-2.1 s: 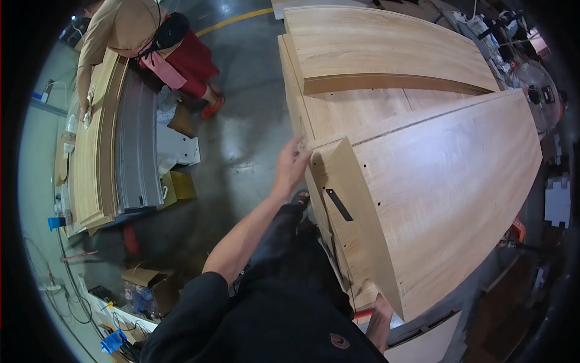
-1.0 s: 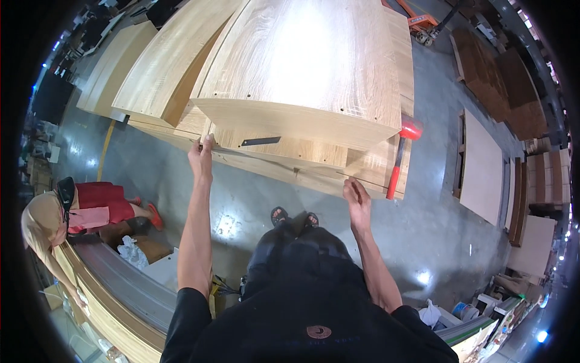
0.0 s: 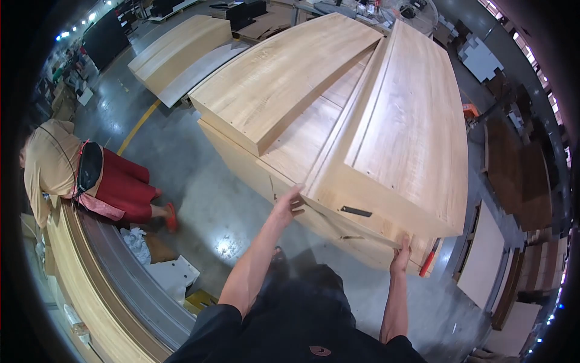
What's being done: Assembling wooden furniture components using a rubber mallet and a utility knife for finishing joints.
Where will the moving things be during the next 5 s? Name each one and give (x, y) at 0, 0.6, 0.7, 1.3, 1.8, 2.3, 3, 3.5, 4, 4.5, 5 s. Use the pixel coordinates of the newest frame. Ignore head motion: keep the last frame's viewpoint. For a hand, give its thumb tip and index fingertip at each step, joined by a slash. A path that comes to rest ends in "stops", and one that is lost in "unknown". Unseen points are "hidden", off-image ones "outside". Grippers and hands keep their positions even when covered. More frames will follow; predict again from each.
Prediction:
red rubber mallet: (430, 260) (430, 260) (430, 260) (430, 260) (430, 260) (430, 260) (449, 233) (436, 228) (415, 261) (413, 263) (390, 279)
stack of light wood panels: (399, 150) (404, 138) (405, 137) (408, 139) (387, 127) (393, 135) (383, 137) stops
left hand: (302, 187)/(304, 192) (308, 190)/(310, 198) (307, 190)/(310, 198) (309, 190)/(311, 192) (272, 179)/(279, 183) (287, 185)/(283, 181) (275, 253)/(274, 252) (289, 275)/(286, 271) (342, 282)/(337, 277) (396, 277)/(392, 273) (378, 294)/(371, 295)
right hand: (406, 236)/(405, 234) (408, 241)/(403, 235) (407, 241)/(403, 234) (409, 244)/(402, 240) (379, 247)/(371, 246) (385, 247)/(378, 253) (431, 258)/(437, 254) (424, 244)/(424, 245) (388, 271)/(389, 272) (404, 291)/(399, 290) (417, 249)/(423, 238)

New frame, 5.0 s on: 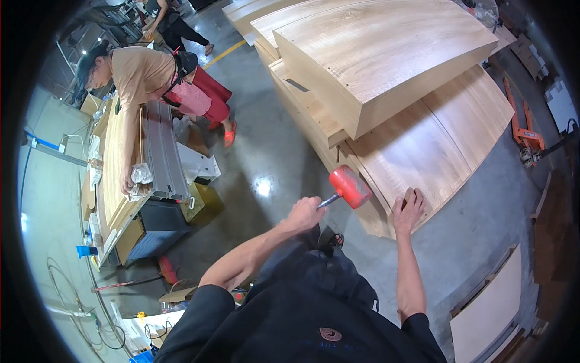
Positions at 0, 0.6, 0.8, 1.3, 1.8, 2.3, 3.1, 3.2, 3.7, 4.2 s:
red rubber mallet: (341, 193) (329, 170) (334, 176) (310, 186) (233, 133) (229, 102) (230, 91) (225, 96) (233, 109) (260, 102)
left hand: (325, 210)/(318, 209) (314, 189)/(309, 187) (315, 189)/(309, 187) (306, 207)/(301, 214) (256, 143)/(260, 146) (263, 110)/(265, 113) (265, 100)/(266, 106) (262, 104)/(263, 109) (271, 118)/(272, 121) (291, 119)/(290, 125)
right hand: (400, 199)/(411, 189) (401, 202)/(410, 191) (402, 201)/(411, 191) (407, 201)/(414, 191) (422, 66)/(425, 59) (341, 32)/(350, 24) (341, 31)/(349, 23) (340, 32)/(348, 24) (338, 31)/(347, 23) (342, 36)/(349, 26)

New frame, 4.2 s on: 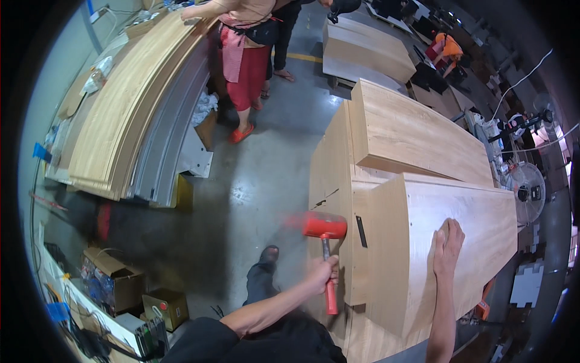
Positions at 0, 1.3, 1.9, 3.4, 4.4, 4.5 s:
red rubber mallet: (325, 236) (300, 300) (298, 300) (229, 316) (233, 271) (241, 254)
left hand: (332, 252)/(327, 260) (318, 307)/(315, 313) (316, 304)/(314, 310) (235, 325)/(233, 330) (228, 294)/(224, 297) (232, 283)/(231, 284)
right hand: (441, 232)/(451, 220) (435, 270)/(443, 250) (432, 269)/(441, 248) (433, 271)/(441, 255) (351, 291)/(360, 278) (350, 292)/(359, 279)

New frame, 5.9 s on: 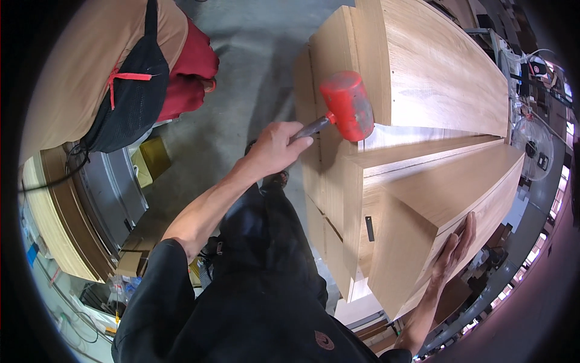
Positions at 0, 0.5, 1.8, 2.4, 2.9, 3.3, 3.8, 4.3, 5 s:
red rubber mallet: (335, 115) (339, 110) (325, 117) (327, 131) (342, 134) (352, 138) (347, 135) (334, 136) (336, 139)
left hand: (309, 142)/(296, 144) (313, 137)/(300, 140) (302, 138)/(291, 138) (302, 146)/(293, 147) (313, 152)/(303, 152) (325, 154)/(314, 151) (320, 152)/(310, 150) (310, 153)/(298, 154) (304, 161)/(291, 163)

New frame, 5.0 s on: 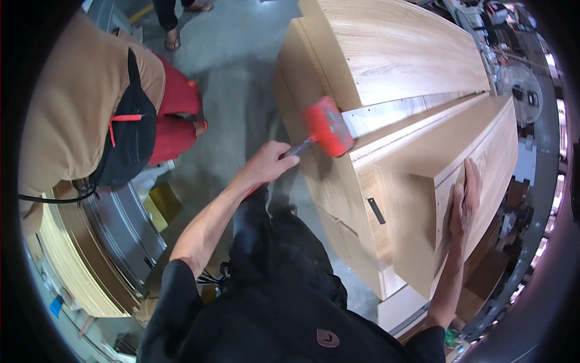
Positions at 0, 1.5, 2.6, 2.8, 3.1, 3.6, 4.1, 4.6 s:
red rubber mallet: (318, 135) (351, 288) (368, 284) (367, 283) (362, 280) stops
left hand: (295, 162)/(285, 168) (314, 287)/(316, 273) (301, 288)/(301, 274) (302, 290)/(302, 276) (295, 286)/(295, 274) (290, 286)/(290, 273) stops
right hand: (462, 183)/(470, 162) (351, 288)/(347, 286) (369, 284)/(366, 280) (367, 282)/(364, 278) (363, 278)/(360, 275) stops

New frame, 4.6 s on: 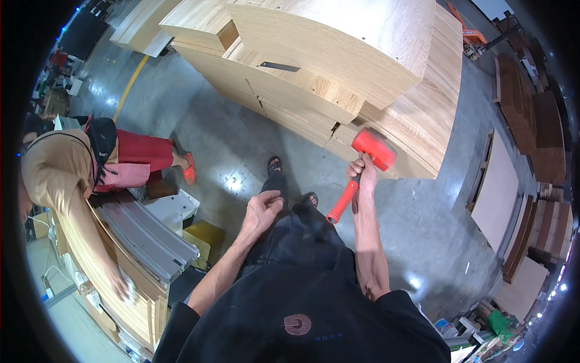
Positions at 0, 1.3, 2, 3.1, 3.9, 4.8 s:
red rubber mallet: (368, 158) (371, 154) (366, 153) (355, 190) (454, 153) outside
left hand: (279, 202)/(277, 193) (283, 200)/(281, 191) (281, 201)/(279, 193) (289, 202)/(287, 195) (283, 183)/(281, 177) (233, 73)/(250, 70)
right hand: (365, 153)/(361, 153) (368, 152)/(362, 150) (365, 150)/(359, 149) (352, 188)/(346, 191) (448, 160)/(444, 147) outside

